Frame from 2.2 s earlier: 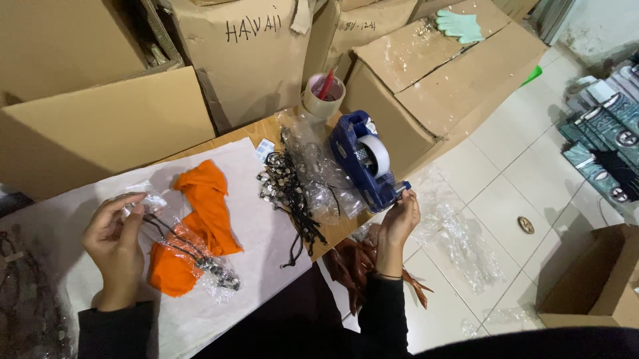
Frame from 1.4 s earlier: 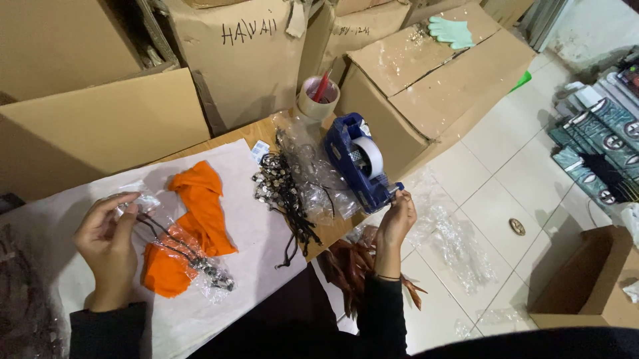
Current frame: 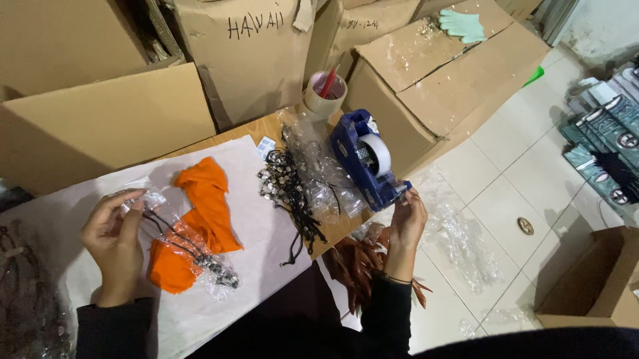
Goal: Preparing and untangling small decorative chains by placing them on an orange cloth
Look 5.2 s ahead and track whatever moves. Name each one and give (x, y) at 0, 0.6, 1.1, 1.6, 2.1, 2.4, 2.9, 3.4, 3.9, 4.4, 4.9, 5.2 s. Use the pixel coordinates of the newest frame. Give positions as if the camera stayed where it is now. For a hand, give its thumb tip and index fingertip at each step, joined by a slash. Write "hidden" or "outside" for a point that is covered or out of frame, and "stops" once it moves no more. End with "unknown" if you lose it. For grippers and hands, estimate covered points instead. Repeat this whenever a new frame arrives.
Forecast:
small piece of clear tape: hidden hidden hidden hidden (410, 205) (398, 211) (393, 208) (388, 209) (388, 211) (388, 223) (380, 228) (337, 237)
left hand: (138, 201)/(139, 195) (139, 201)/(141, 194) (138, 202)/(140, 195) (139, 202)/(140, 195) (138, 202)/(141, 196) (138, 203)/(141, 197) (139, 205)/(142, 199) (140, 204)/(144, 199) (144, 201)/(146, 198) (143, 205)/(147, 197) (144, 204)/(149, 196) (162, 207)/(161, 196)
right hand: (408, 193)/(408, 195) (407, 193)/(409, 198) (406, 193)/(410, 201) (406, 192)/(408, 204) (420, 203)/(415, 206) (396, 210)/(394, 213) (386, 219)/(393, 206) (384, 216)/(389, 206) (390, 216)/(386, 209) (395, 225)/(395, 234) (386, 228)/(383, 230) (341, 241)/(334, 236)

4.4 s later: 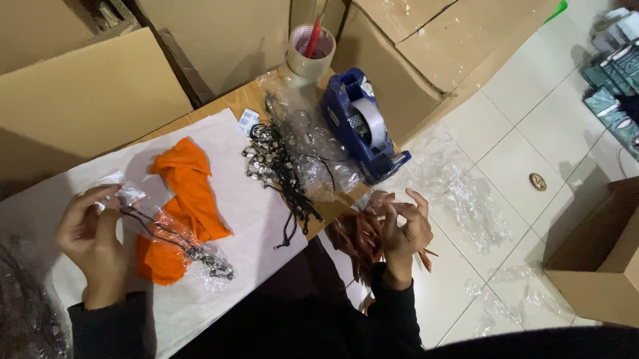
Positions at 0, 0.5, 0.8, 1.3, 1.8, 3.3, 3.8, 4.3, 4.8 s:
black cord necklace in clear plastic bag: (174, 236) (171, 236) (177, 238) (205, 275) (208, 272) (208, 267) (207, 270) (217, 270) (230, 258)
small piece of clear tape: (384, 200) (375, 207) (326, 223) (194, 221) (197, 218) (195, 217) (195, 215) hidden hidden
left hand: (112, 201)/(114, 192) (112, 200)/(116, 191) (129, 203)/(127, 191) (183, 223)/(194, 211) (186, 217)/(188, 217) (175, 218)/(181, 201) (169, 220)/(180, 208) (194, 222)/(195, 210) (197, 211)/(191, 196)
right hand: (392, 202)/(393, 211) (382, 205)/(379, 209) (330, 227)/(324, 221) (197, 230)/(188, 223) (201, 221)/(205, 227) (208, 223)/(213, 227) (204, 220)/(207, 229) (212, 221)/(219, 229) (212, 220)/(227, 223)

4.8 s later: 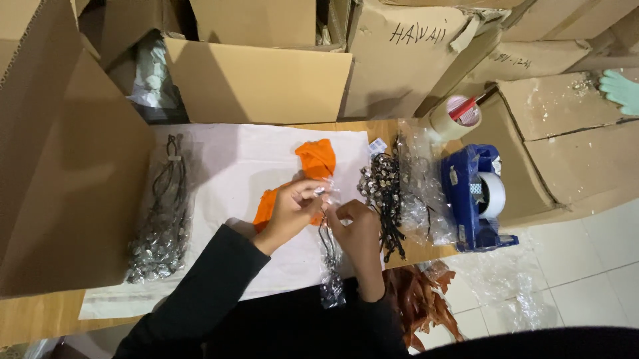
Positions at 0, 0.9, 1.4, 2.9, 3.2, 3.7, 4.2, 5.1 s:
black cord necklace in clear plastic bag: (329, 247) (316, 224) (314, 223) hidden hidden hidden hidden hidden
left hand: (328, 197)/(331, 184) (318, 193)/(315, 166) (316, 192)/(310, 161) (277, 175)/(280, 173) (275, 187)/(276, 183) (302, 176)/(303, 169) (311, 177)/(313, 170) (310, 180)/(312, 172)
right hand: (327, 210)/(335, 218) (313, 227)/(319, 228) (312, 241)/(330, 249) (204, 278)/(213, 248) (365, 231)/(363, 221) (514, 219)/(495, 221) (514, 227)/(506, 229) (521, 239)/(511, 248)

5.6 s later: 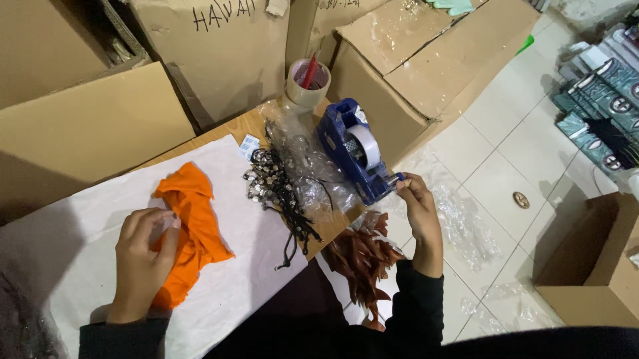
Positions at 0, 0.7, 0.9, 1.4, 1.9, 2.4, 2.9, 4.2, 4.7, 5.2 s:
small piece of clear tape: hidden hidden hidden hidden (392, 192) (393, 205) (397, 193) (395, 189) (386, 199) (370, 207)
right hand: (399, 184)/(398, 194) (400, 184)/(397, 194) (398, 182)/(400, 195) (397, 184)/(399, 196) (388, 194)/(386, 188) (391, 205)/(393, 205) (396, 194)/(389, 194) (394, 190)/(389, 195) (386, 197)/(385, 212) (367, 211)/(379, 200)

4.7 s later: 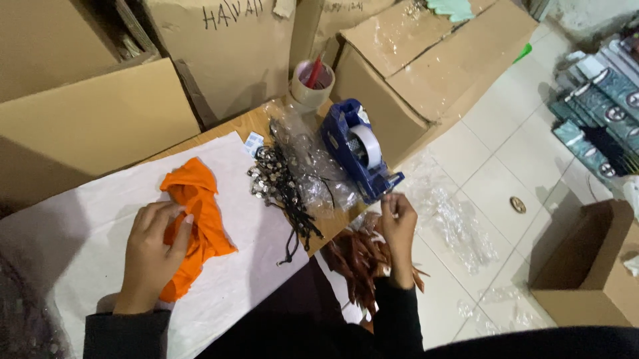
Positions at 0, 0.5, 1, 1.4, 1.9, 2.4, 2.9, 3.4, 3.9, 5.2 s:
small piece of clear tape: (387, 197) (372, 204) (260, 240) (232, 242) (223, 237) (217, 242) (219, 238) (224, 244) (269, 249) hidden
left hand: (187, 219)/(184, 210) (188, 215)/(183, 211) (227, 242)/(230, 223) (230, 246)/(231, 241) (222, 240)/(225, 241) (215, 239)/(218, 240) (204, 236)/(223, 245) (200, 225)/(228, 240) (177, 219)/(184, 209) (181, 214)/(188, 209)
right hand: (387, 195)/(387, 209) (369, 208)/(381, 197) (262, 251)/(261, 240) (230, 244)/(232, 237) (226, 241)/(226, 234) (222, 244)/(222, 243) (226, 241)/(218, 237) (229, 244)/(221, 247) (267, 251)/(270, 248) (336, 249)/(337, 247)

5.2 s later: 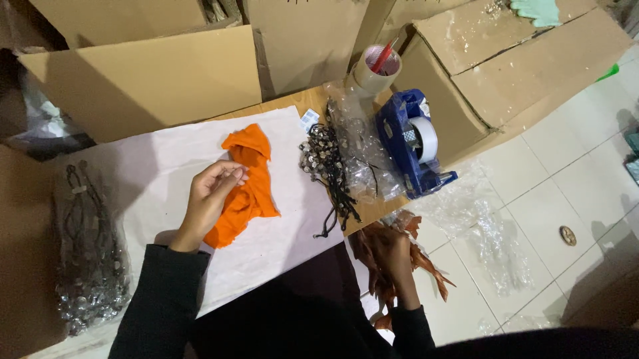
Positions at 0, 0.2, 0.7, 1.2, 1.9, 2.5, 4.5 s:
left hand: (239, 172)/(245, 168) (239, 171)/(245, 168) (240, 171)/(246, 171) (237, 169)/(244, 175) (239, 169)/(245, 175) (240, 171)/(245, 177) (332, 161)/(333, 159)
right hand: (370, 236)/(371, 235) (357, 235)/(363, 236) (378, 225)/(380, 238) (426, 297)/(433, 309) (434, 323)/(432, 313) (469, 306)/(441, 285) unknown

